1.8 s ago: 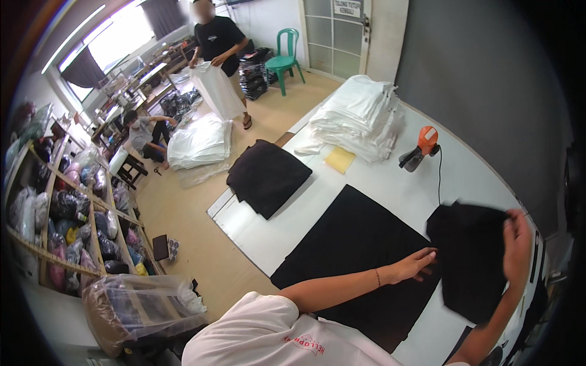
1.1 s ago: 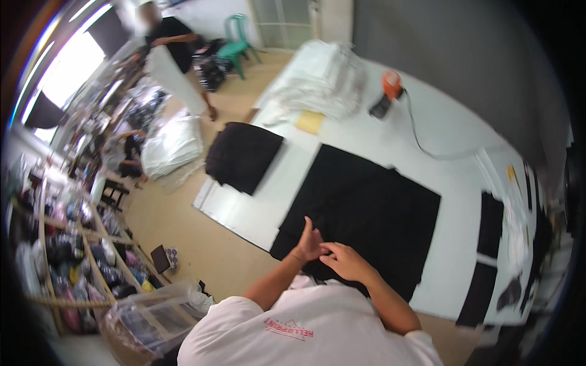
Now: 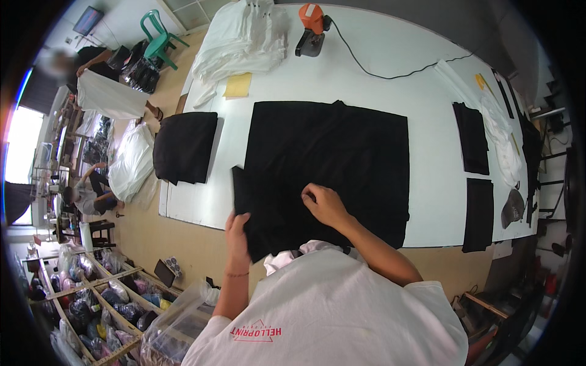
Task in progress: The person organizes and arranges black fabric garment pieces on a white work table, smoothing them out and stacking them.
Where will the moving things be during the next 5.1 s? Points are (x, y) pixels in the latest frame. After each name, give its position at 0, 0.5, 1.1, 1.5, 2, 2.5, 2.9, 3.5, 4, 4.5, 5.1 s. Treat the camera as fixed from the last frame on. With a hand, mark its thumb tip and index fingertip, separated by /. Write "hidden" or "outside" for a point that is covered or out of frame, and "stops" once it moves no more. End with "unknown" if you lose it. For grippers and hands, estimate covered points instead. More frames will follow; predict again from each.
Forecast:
black fabric sleeve piece: (316, 210) (326, 169) (461, 239) (451, 265) (440, 203) (408, 157) (373, 130) (366, 151) (378, 135) (368, 162) (369, 151)
black fabric sleeve piece: (261, 210) (254, 227) (399, 77) (454, 25) (404, 73) stops
left hand: (251, 215)/(253, 203) (232, 239)/(236, 217) outside unknown
right hand: (300, 203)/(303, 199) (369, 149)/(366, 141) (502, 246)/(503, 240) (483, 262)/(485, 255) (449, 182)/(450, 178) (438, 135)/(443, 125) (421, 204)/(419, 191) (408, 178)/(405, 171) (433, 181)/(432, 171) (398, 203)/(399, 201) (398, 175)/(403, 169)

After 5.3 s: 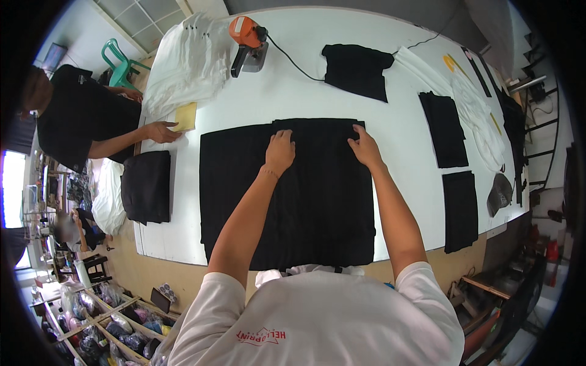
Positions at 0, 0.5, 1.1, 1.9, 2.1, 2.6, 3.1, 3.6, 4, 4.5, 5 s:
black fabric sleeve piece: (325, 165) (325, 163) (322, 173) (316, 179) (317, 181) (317, 181) (326, 176) (325, 180) stops
left hand: (291, 145)/(289, 136) (291, 127)/(285, 123) (282, 221)/(274, 223) (269, 234)/(261, 232) (223, 238)/(216, 241) (232, 225)/(231, 223) (353, 241)/(349, 228) (295, 224)/(279, 216) (296, 215)/(283, 198) (312, 185)/(300, 165) (292, 247)/(297, 233)
right hand: (346, 139)/(353, 129) (352, 124)/(358, 121) (360, 215)/(365, 218) (352, 221)/(366, 210) (299, 232)/(309, 210) (294, 241)/(299, 219) (373, 215)/(362, 213) (361, 225)/(367, 219) (357, 237)/(356, 214) (358, 244)/(354, 221) (365, 235)/(361, 224)

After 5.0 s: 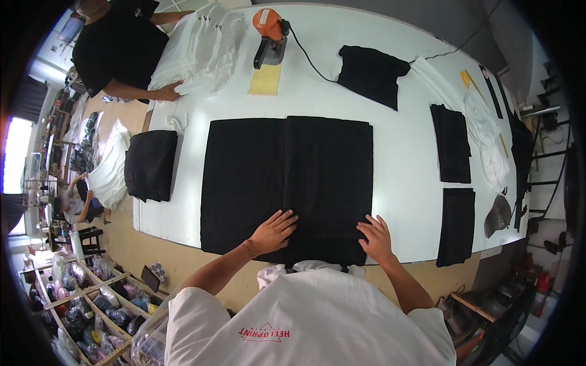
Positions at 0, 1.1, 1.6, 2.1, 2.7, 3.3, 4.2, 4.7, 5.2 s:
black fabric sleeve piece: (329, 181) (332, 144) (337, 142) (399, 176) (468, 227) (459, 229) stops
large black shirt body panel: (256, 186) (256, 186) (256, 186) (256, 186) (256, 186) (256, 186) (285, 201) (279, 187) (252, 215)
left hand: (288, 240)/(295, 227) (310, 149)/(302, 131) (311, 139)/(300, 136) (419, 169)/(413, 150) (455, 198)/(453, 191) (224, 255)/(224, 252) (250, 277)/(248, 273) (170, 166)/(177, 149) (102, 235)/(106, 216)
right hand: (361, 238)/(359, 227) (334, 146)/(344, 128) (347, 174)/(328, 182) (411, 212)/(396, 199) (459, 255)/(462, 252) (411, 259)/(410, 260) (329, 275)/(338, 268) (415, 171)/(401, 162) (463, 236)/(456, 208)

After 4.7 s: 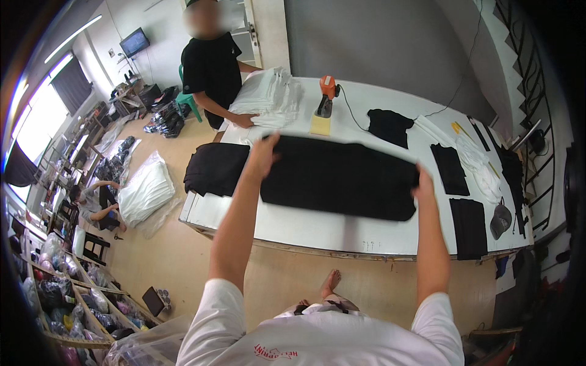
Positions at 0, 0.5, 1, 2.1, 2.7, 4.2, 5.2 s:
black fabric sleeve piece: (390, 126) (390, 126) (390, 126) (390, 126) (390, 126) (411, 107) (379, 159)
large black shirt body panel: (339, 178) (360, 132) (346, 170) (341, 163) (339, 194) (350, 180) (350, 180)
left hand: (279, 139)/(279, 137) (239, 136)/(244, 130) (275, 226)/(280, 228) (283, 192)/(274, 194) (288, 218)/(279, 205) (375, 98)/(371, 103) (337, 116)/(339, 124)
right hand: (421, 164)/(412, 163) (452, 160)/(447, 162) (413, 237)/(413, 234) (398, 209)/(405, 211) (404, 234)/(413, 231) (440, 59)/(448, 53) (424, 134)/(422, 137)

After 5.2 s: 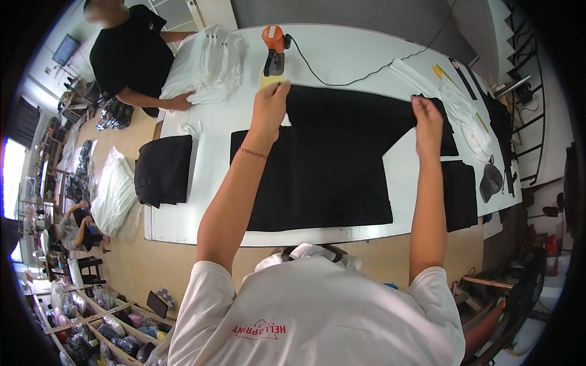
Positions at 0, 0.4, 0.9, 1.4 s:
black fabric sleeve piece: (353, 119) (347, 149) (340, 178) (341, 132)
left hand: (287, 86)/(291, 97) (305, 161)/(293, 177) (304, 220)/(293, 222) (317, 100)/(316, 109)
right hand: (416, 102)/(413, 103) (412, 174)/(410, 173) (373, 220)/(377, 212) (408, 123)/(405, 120)

